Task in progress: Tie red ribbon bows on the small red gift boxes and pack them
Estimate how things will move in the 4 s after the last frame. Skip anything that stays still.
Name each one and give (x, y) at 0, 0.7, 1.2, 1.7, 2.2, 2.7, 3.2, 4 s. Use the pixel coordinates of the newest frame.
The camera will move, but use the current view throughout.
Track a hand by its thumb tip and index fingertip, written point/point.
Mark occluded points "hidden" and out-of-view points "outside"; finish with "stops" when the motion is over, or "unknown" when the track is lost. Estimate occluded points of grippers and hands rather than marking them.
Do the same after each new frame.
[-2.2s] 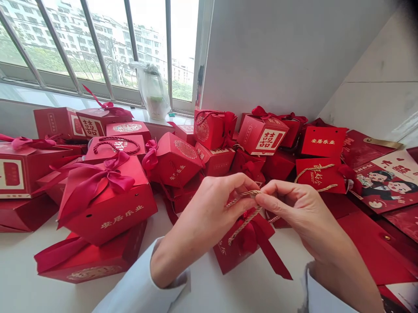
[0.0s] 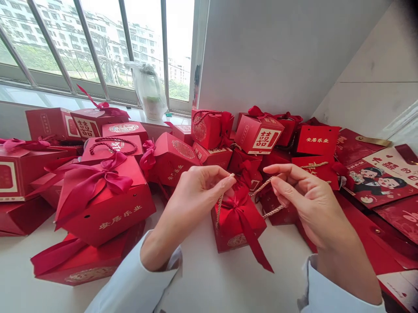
small red gift box with ribbon bow and gold rope handles: (238, 221) (228, 220) (226, 222) (221, 233) (221, 233) (219, 230) (218, 231) (228, 245)
left hand: (239, 177)/(237, 191) (256, 200)/(249, 198) (246, 185)/(244, 190) (243, 167)/(239, 177) (248, 185)/(249, 192) (222, 186)/(227, 189) (228, 191)/(230, 187) (232, 200)/(234, 194)
right hand: (270, 178)/(265, 172) (260, 189)/(250, 166) (255, 202)/(248, 166) (250, 219)/(255, 226) (246, 201)/(246, 208) (264, 200)/(256, 204) (255, 202)/(245, 204) (251, 195)/(248, 199)

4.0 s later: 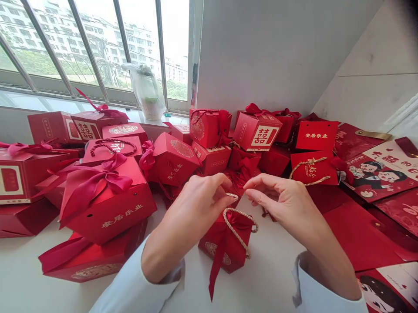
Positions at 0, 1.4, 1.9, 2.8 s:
small red gift box with ribbon bow and gold rope handles: (226, 241) (226, 241) (225, 240) (237, 235)
left hand: (230, 197)/(232, 192) (212, 201)/(214, 206) (200, 208)/(208, 198) (242, 264)/(229, 200)
right hand: (249, 191)/(246, 196) (256, 218)/(257, 225) (265, 226)/(262, 238) (286, 219)/(273, 211)

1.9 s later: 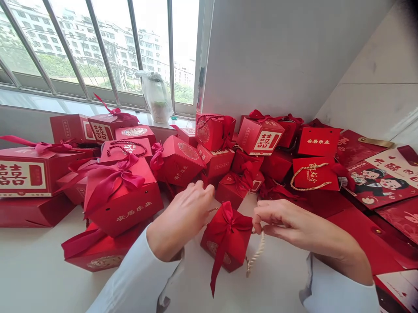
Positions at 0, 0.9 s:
small red gift box with ribbon bow and gold rope handles: (227, 238) (239, 234)
left hand: (204, 207)/(212, 198) (243, 262)/(231, 201)
right hand: (265, 226)/(262, 238) (285, 221)/(273, 213)

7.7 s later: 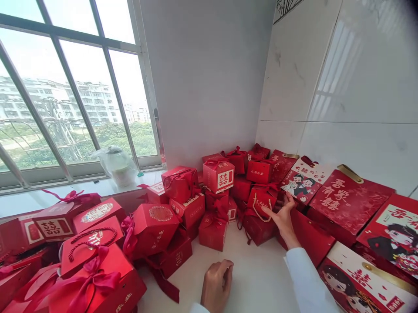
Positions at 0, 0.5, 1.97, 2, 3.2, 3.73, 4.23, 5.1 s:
small red gift box with ribbon bow and gold rope handles: (262, 203) (263, 205) (250, 215) (250, 215) (251, 202) (264, 174) (245, 206) (214, 309)
red gift box with gold lettering and ribbon: (259, 171) (259, 171) (269, 177) (269, 177) (263, 174) (298, 161) (282, 192) (256, 207)
left hand: (228, 267)/(234, 269) (228, 263)/(233, 264) (254, 229)/(234, 199) (254, 229)/(235, 199) (255, 213)/(234, 184) (271, 181)/(249, 155) (250, 224)/(212, 180) outside/(188, 306)
right hand: (263, 205)/(284, 192) (265, 209)/(287, 192) (260, 177)/(279, 170) (261, 176)/(279, 169) (261, 172)/(271, 165) (298, 158)/(318, 148) (274, 190)/(280, 173) (240, 285)/(239, 259)

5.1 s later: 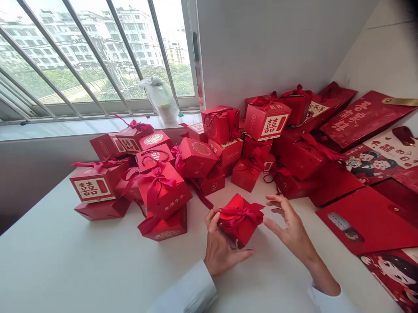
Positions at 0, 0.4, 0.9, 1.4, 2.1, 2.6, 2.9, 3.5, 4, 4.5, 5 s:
small red gift box with ribbon bow and gold rope handles: (240, 221) (247, 227) (256, 227) (257, 227) (253, 227) (255, 231) (251, 235) (243, 212) (250, 213) (250, 211) (253, 211)
left hand: (250, 248)/(220, 213) (221, 220)/(227, 223) (239, 224)/(232, 234) (247, 211)/(246, 211) (248, 198)/(243, 201) (233, 231)/(242, 208) (223, 209)/(222, 213) (206, 183)/(208, 168) (225, 203)/(225, 199) (243, 201)/(242, 198) (239, 200)/(238, 187)
right hand: (265, 214)/(268, 198) (270, 207)/(268, 202) (265, 206)/(261, 201) (278, 216)/(275, 207) (275, 225)/(278, 224) (281, 221)/(267, 211) (269, 226)/(268, 233) (318, 194)/(302, 179) (286, 193)/(285, 188) (260, 210)/(260, 209) (270, 209)/(268, 210)

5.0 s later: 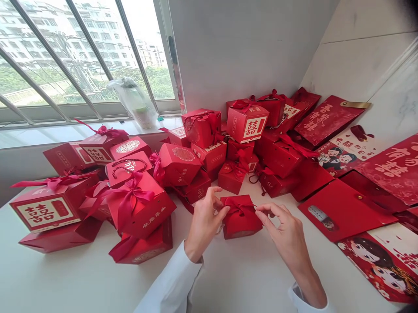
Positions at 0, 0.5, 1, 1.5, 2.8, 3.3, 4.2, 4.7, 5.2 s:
small red gift box with ribbon bow and gold rope handles: (240, 217) (240, 217) (249, 217) (248, 216) (242, 220) (239, 226) (244, 227) (244, 228) (247, 231)
left hand: (226, 207)/(224, 193) (226, 209)/(223, 194) (201, 187)/(193, 176) (189, 197)/(185, 190) (227, 199)/(233, 204) (234, 209)/(244, 215) (244, 212)/(242, 214) (243, 212)/(243, 216) (245, 213)/(249, 219)
right hand: (257, 212)/(255, 213) (271, 210)/(272, 216) (313, 216)/(316, 215) unknown

